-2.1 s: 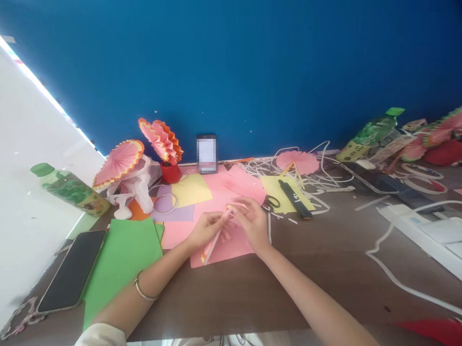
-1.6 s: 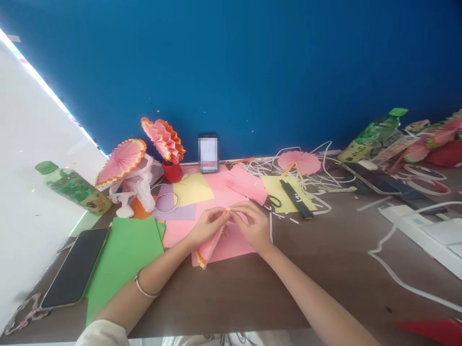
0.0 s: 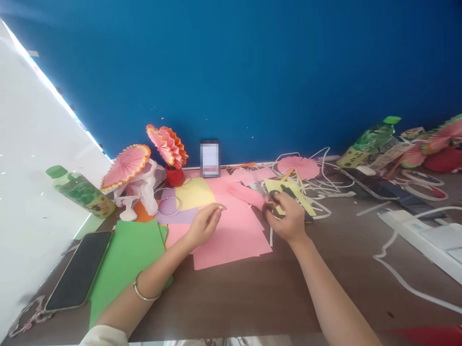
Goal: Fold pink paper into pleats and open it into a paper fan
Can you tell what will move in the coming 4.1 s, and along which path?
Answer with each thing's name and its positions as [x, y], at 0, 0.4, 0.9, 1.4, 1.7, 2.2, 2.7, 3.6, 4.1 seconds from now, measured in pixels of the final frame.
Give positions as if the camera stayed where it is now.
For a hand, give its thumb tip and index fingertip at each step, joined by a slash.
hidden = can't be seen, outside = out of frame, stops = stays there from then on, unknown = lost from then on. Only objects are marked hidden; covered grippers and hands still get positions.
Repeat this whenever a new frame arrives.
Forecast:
pleated pink paper strip: [214, 215] [215, 216] [214, 217] [214, 217] [214, 217] [214, 212] [210, 222] [238, 213] [242, 205]
black-handled scissors: [267, 198] [240, 221] [241, 218] [242, 217] [242, 217] [262, 192] [287, 190] [284, 200] [284, 200]
left hand: [233, 208]/[238, 208] [233, 212]/[240, 212] [233, 212]/[240, 214] [233, 211]/[239, 215] [234, 210]/[238, 217] [232, 203]/[238, 206] [231, 200]/[235, 197] [244, 222]/[246, 211] [239, 218]/[240, 215]
right hand: [280, 202]/[280, 198] [260, 220]/[259, 217] [260, 217]/[260, 215] [263, 216]/[263, 213] [262, 216]/[263, 213] [276, 198]/[277, 201] [297, 197]/[305, 196] [260, 202]/[263, 198] [266, 202]/[266, 197]

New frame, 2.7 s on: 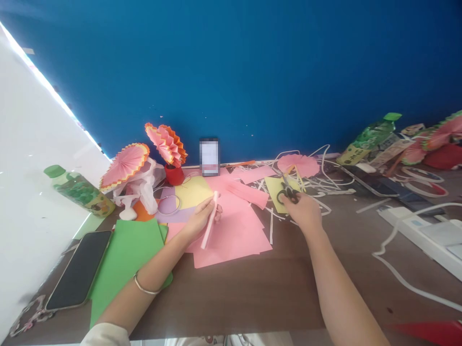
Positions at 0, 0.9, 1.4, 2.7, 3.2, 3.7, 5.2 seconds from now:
pleated pink paper strip: [210, 221] [238, 212] [242, 204] [229, 195] [230, 195] [233, 200] [237, 204]
black-handled scissors: [287, 188] [284, 198] stops
left hand: [230, 199]/[235, 195] [244, 221]/[246, 210] [238, 216]/[239, 214] [240, 216]/[236, 209] [240, 215]/[234, 212] [239, 216]/[231, 213] [240, 218]/[235, 215]
right hand: [297, 195]/[305, 193] [259, 200]/[262, 196] [265, 200]/[266, 195] [241, 216]/[233, 215] [242, 214]/[238, 215] [244, 217]/[237, 218] [244, 221]/[239, 223]

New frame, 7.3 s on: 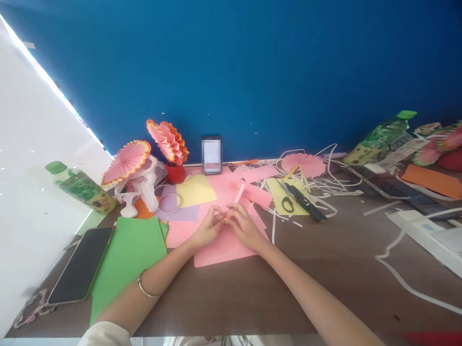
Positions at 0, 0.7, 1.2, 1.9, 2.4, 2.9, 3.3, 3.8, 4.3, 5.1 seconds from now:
pleated pink paper strip: [237, 200] [234, 201] [234, 201] [233, 200] [242, 201] [247, 202] [250, 202] stops
right hand: [242, 215]/[242, 219] [243, 214]/[243, 219] [243, 213]/[242, 217] [244, 217]/[240, 219] [244, 220]/[239, 223] [245, 222]/[240, 227] stops

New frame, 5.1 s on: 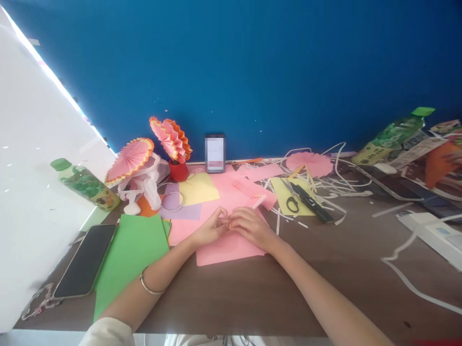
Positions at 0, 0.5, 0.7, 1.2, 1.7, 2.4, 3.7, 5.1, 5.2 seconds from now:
pleated pink paper strip: [256, 204] [254, 202] [254, 203] [247, 204] [242, 204] [239, 202] [236, 197] [243, 201] [247, 204]
right hand: [247, 224]/[245, 226] [248, 220]/[245, 223] [249, 220]/[244, 223] [248, 221]/[243, 221] [248, 221]/[241, 221] [247, 218]/[241, 221] [245, 215]/[245, 218] [260, 201]/[261, 197] [266, 197]/[270, 192]

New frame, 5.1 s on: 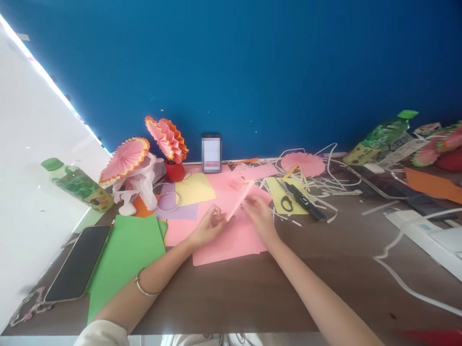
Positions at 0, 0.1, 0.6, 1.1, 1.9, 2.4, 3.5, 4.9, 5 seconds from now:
pleated pink paper strip: [239, 200] [243, 204] [233, 222] [237, 240] [240, 244] [241, 245] [242, 245] [240, 238] [238, 234]
left hand: [241, 216]/[231, 214] [243, 220]/[232, 216] [240, 215]/[235, 210] [239, 212]/[241, 208] [240, 212]/[247, 210] [240, 212]/[247, 209] [241, 212]/[248, 212] [232, 204]/[239, 209] [229, 201]/[236, 206]
right hand: [255, 200]/[257, 197] [261, 196]/[265, 192] [250, 205]/[255, 200] [242, 210]/[240, 211] [242, 212]/[238, 212] [243, 211]/[242, 214] [244, 212]/[241, 213] [247, 211]/[245, 213] [251, 208]/[250, 212]

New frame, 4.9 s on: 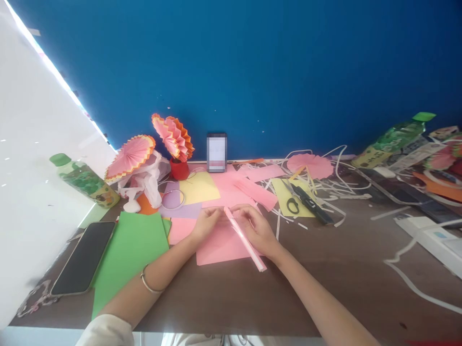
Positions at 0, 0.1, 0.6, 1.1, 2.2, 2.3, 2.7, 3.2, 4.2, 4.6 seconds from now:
pleated pink paper strip: [245, 239] [243, 234] [210, 202] [216, 207] [229, 215] [229, 215] [224, 210] [223, 210] [214, 198] [214, 199]
pleated pink paper strip: [256, 193] [256, 193] [256, 193] [256, 193] [256, 193] [256, 193] [256, 193] [256, 193] [249, 190] [265, 179]
left hand: [237, 204]/[244, 210] [234, 201]/[241, 206] [206, 185]/[210, 186] [210, 188]/[215, 189] [242, 210]/[247, 207] [242, 211]/[246, 207] [241, 212]/[243, 205] [240, 211]/[243, 205] [230, 201]/[234, 198] [232, 202]/[235, 200]
right hand: [253, 212]/[250, 214] [257, 209]/[256, 213] [284, 193]/[286, 198] [277, 197]/[279, 189] [246, 215]/[243, 218] [246, 215]/[242, 218] [245, 216]/[241, 219] [245, 217]/[244, 223] [264, 193]/[270, 178] [276, 175]/[278, 171]

